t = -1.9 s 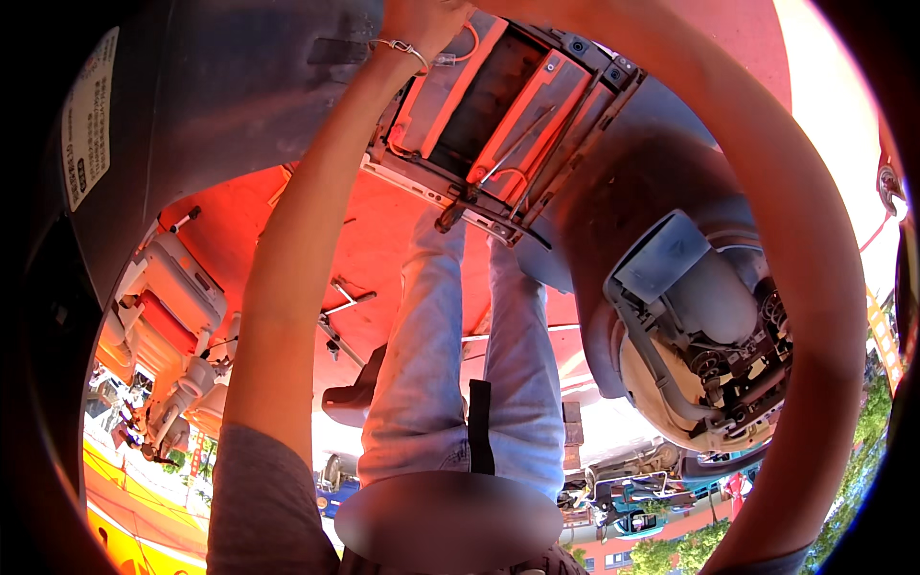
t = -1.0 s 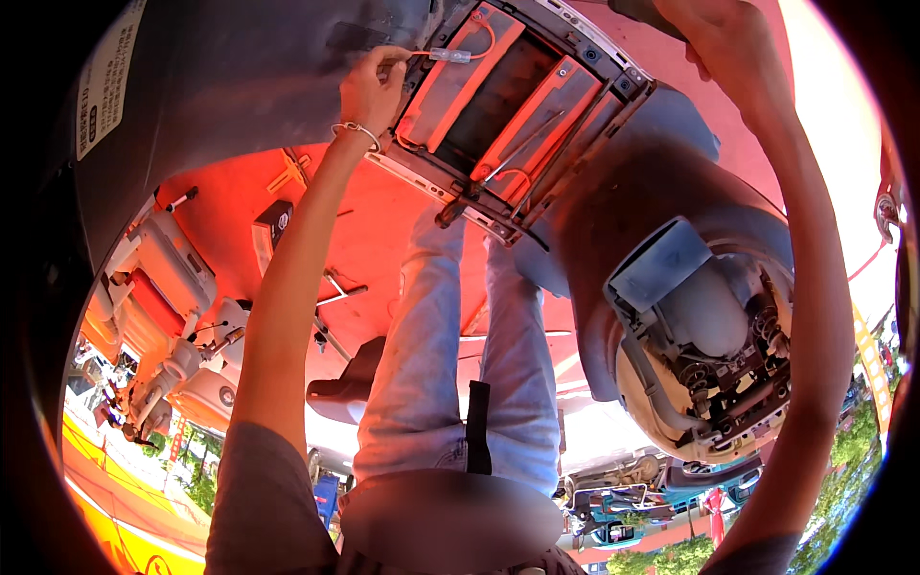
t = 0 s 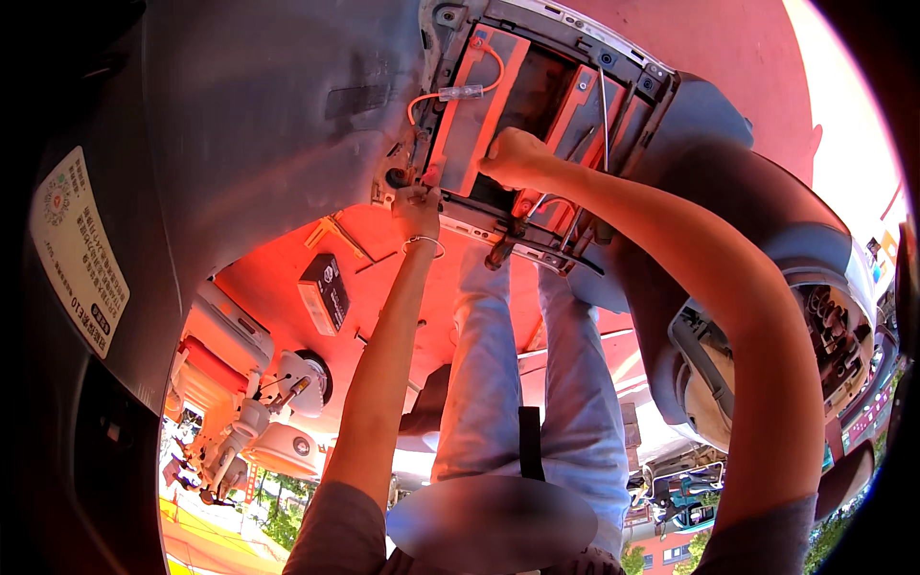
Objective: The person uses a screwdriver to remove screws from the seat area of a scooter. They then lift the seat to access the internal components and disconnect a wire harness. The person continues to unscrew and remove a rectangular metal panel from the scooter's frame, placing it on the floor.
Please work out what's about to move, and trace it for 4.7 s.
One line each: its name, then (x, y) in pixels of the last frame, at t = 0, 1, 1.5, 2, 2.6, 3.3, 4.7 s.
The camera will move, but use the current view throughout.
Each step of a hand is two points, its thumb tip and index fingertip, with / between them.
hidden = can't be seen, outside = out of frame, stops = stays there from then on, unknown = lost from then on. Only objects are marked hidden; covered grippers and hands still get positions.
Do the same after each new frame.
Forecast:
black and orange battery with cable: (471, 109) (476, 111) (490, 150) (459, 319) (432, 377) (350, 328) (342, 311)
left hand: (429, 186)/(428, 194) (434, 187)/(423, 203) (439, 221)/(426, 243) (410, 404)/(418, 422) (425, 417)/(426, 431) (359, 354)/(360, 364) (417, 331)/(418, 325)
right hand: (494, 171)/(501, 177) (485, 65)/(490, 54) (513, 55)/(524, 53) (489, 337)/(498, 376) (440, 387)/(432, 398) (339, 322)/(336, 325) (473, 318)/(472, 321)

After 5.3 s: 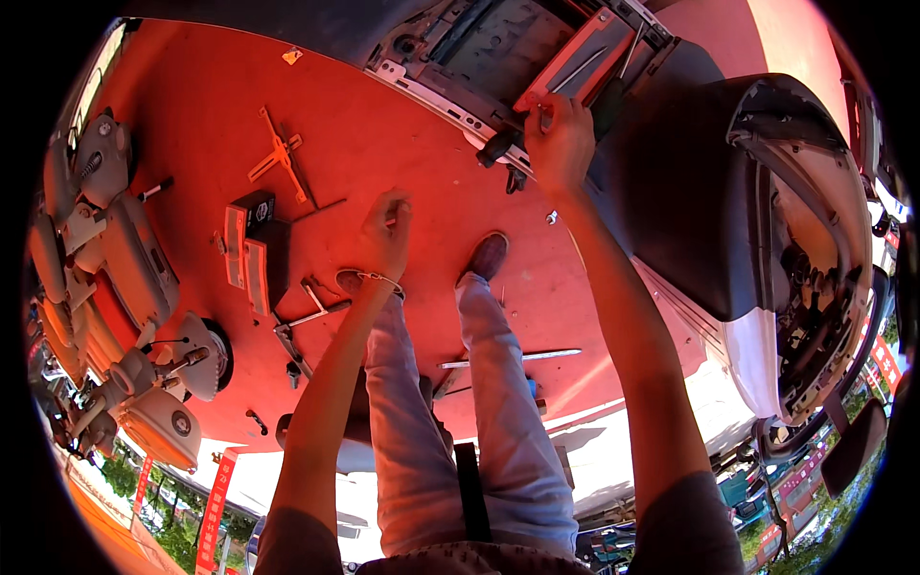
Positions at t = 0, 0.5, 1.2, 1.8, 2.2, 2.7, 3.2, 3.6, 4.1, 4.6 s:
black-handled screwdriver: (517, 126) (558, 87) (562, 89) (480, 76) (436, 51) (439, 49) (462, 16) outside stops
green-handled screwdriver: (620, 83) (612, 75) (593, 99) (535, 178) (519, 156) (504, 161) (511, 138) (517, 177) (538, 165) (571, 145)
dark T-handle socket wrench: (565, 136) (565, 136) (565, 136) (495, 57) (494, 42) outside stops
left hand: (402, 205)/(405, 197) (521, 96)/(515, 89) (499, 133)/(512, 105) (405, 113)/(417, 97) (388, 110)/(390, 97) (365, 92)/(373, 74) (389, 72)/(387, 58) (499, 88)/(504, 77) (533, 112)/(526, 104) (524, 108)/(510, 103)
right hand: (537, 114)/(548, 105) (597, 109)/(617, 98) (589, 113)/(601, 123) (510, 192)/(512, 209) (497, 177)/(500, 195) (482, 187)/(485, 206) (481, 152)/(470, 174) (491, 204)/(487, 223) (505, 192)/(500, 210) (541, 165)/(534, 184)

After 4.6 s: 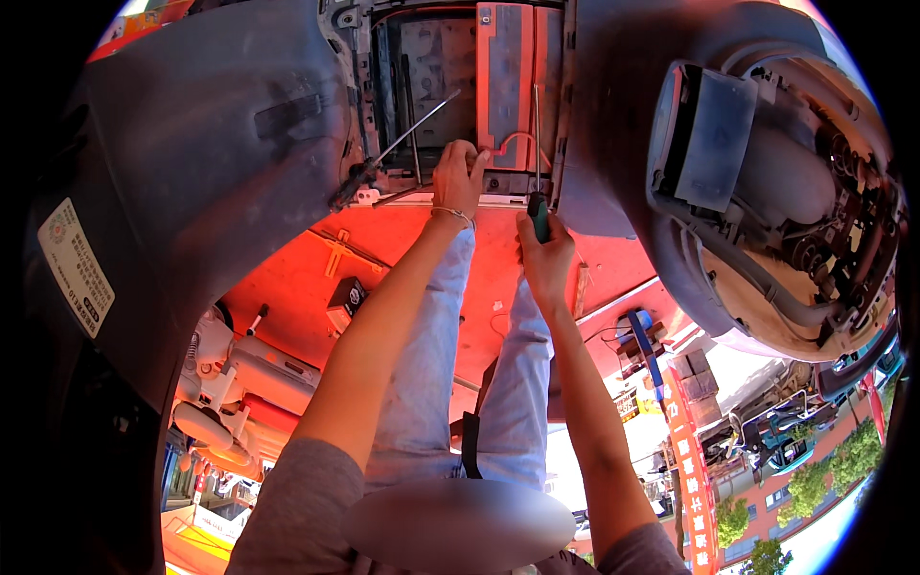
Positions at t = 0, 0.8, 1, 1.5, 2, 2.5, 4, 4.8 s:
green-handled screwdriver: (538, 184) (521, 102) (531, 108) (478, 197) (449, 151) stops
dark T-handle socket wrench: (415, 155) (415, 155) (415, 155) (369, 146) (321, 260) (512, 329) (430, 284) (420, 348)
left hand: (485, 154)/(471, 158) (421, 150)/(417, 135) (406, 149)/(401, 136) (420, 191)/(412, 181) (424, 301)/(427, 286) (471, 135)/(461, 133) (378, 269)/(376, 308) (479, 213)/(473, 207)
right hand: (523, 216)/(527, 231) (511, 157)/(538, 153) (520, 159)/(537, 165) (490, 253)/(506, 256) (440, 316)/(441, 265) (527, 362)/(532, 354) (464, 312)/(470, 302) (581, 248)/(569, 242)

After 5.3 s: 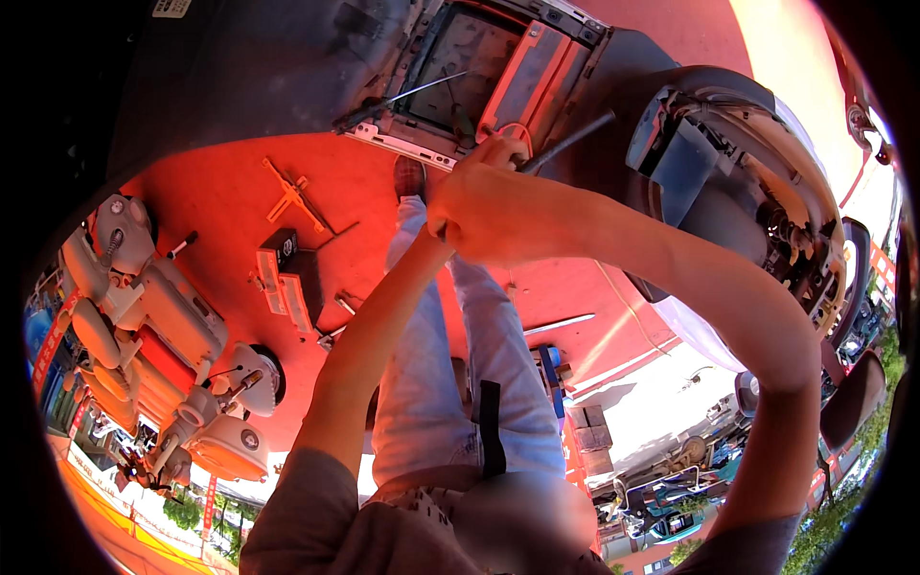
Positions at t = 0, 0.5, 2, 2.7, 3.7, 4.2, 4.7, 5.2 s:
dark T-handle socket wrench: (539, 158) (514, 145) (500, 103) (544, 80) (538, 165) (598, 186) (585, 202) (590, 207)
left hand: (515, 170)/(526, 151) (492, 136)/(494, 123) (503, 126)/(502, 109) (494, 120)/(496, 122) (490, 157)/(488, 128) (480, 134)/(473, 126) (482, 132)/(474, 129) (486, 148)/(475, 143)
right hand: (493, 203)/(488, 212) (536, 204)/(516, 210) (586, 164)/(574, 168) (496, 159)/(473, 154) (519, 217)/(521, 197) (564, 275)/(559, 255) (566, 282)/(554, 271) (574, 283)/(562, 270)

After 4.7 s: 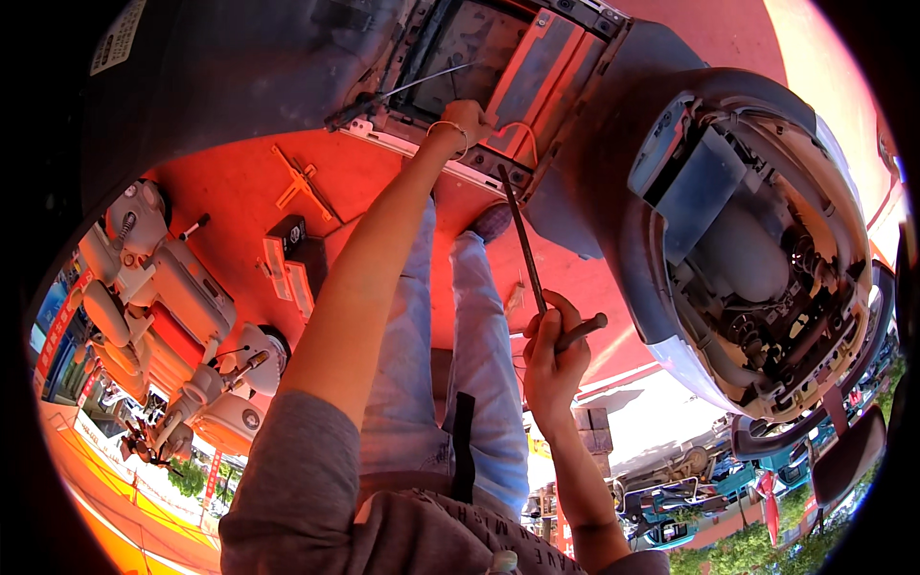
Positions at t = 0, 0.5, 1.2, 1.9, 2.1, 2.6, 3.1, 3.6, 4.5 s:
black-handled screwdriver: (385, 96) (385, 96) (385, 96) (385, 96) (385, 96) (481, 198) (510, 206) (495, 195) (521, 179)
dark T-handle socket wrench: (532, 270) (542, 269) (517, 274) (414, 216) (352, 158) stops
left hand: (490, 130)/(482, 126) (493, 147)/(482, 141) (485, 184)/(487, 182) (321, 169)/(328, 160) (360, 113)/(349, 106) (466, 245)/(458, 244) (506, 197)/(490, 204) (496, 185)/(484, 191) (547, 160)/(537, 176)
right hand: (553, 313)/(542, 298) (562, 314)/(553, 296) (530, 335)/(526, 316) (406, 211)/(401, 221) (389, 220)/(388, 228) (464, 238)/(455, 239) (501, 245)/(483, 256) (489, 227)/(468, 228) (542, 164)/(527, 171)

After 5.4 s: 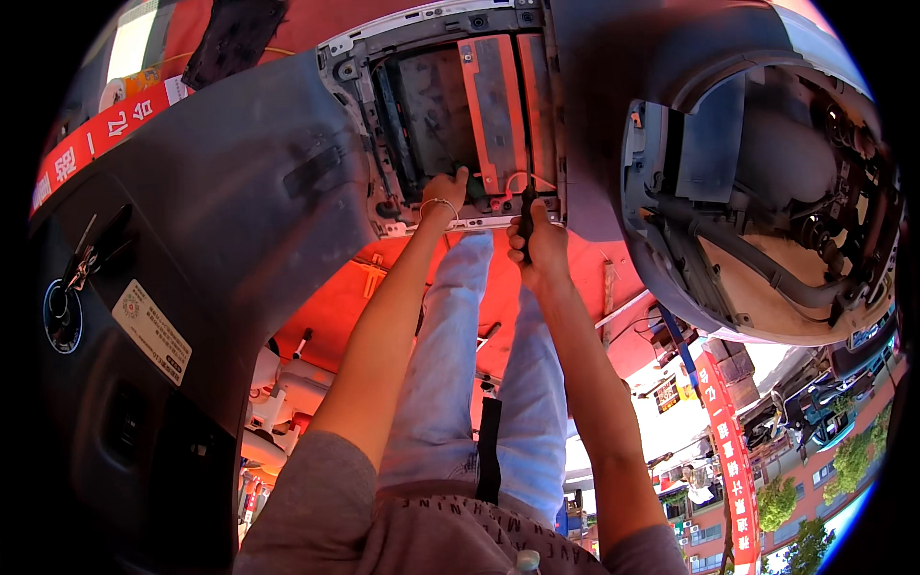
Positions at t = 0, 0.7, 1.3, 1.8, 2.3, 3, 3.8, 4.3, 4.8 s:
black-handled screwdriver: (529, 194) (543, 244) (532, 304) (474, 288) (429, 345) (397, 334) (402, 335) (395, 351) (390, 346)
green-handled screwdriver: (451, 170) (432, 199) (445, 157) (491, 322) (444, 285) stops
left hand: (465, 169)/(450, 187) (433, 201)/(423, 215) (450, 202)/(445, 214) (482, 362)/(494, 356) (447, 378)/(444, 372) (409, 338)/(406, 336) (412, 335)/(406, 334) (413, 338)/(407, 337) (404, 338)/(406, 334)
right hand: (537, 198)/(520, 220) (561, 266)/(539, 287) (560, 320)/(562, 336) (489, 306)/(500, 304) (431, 374)/(439, 369) (384, 376)/(384, 369) (390, 373)/(389, 368) (389, 390)/(381, 387) (384, 387)/(375, 389)

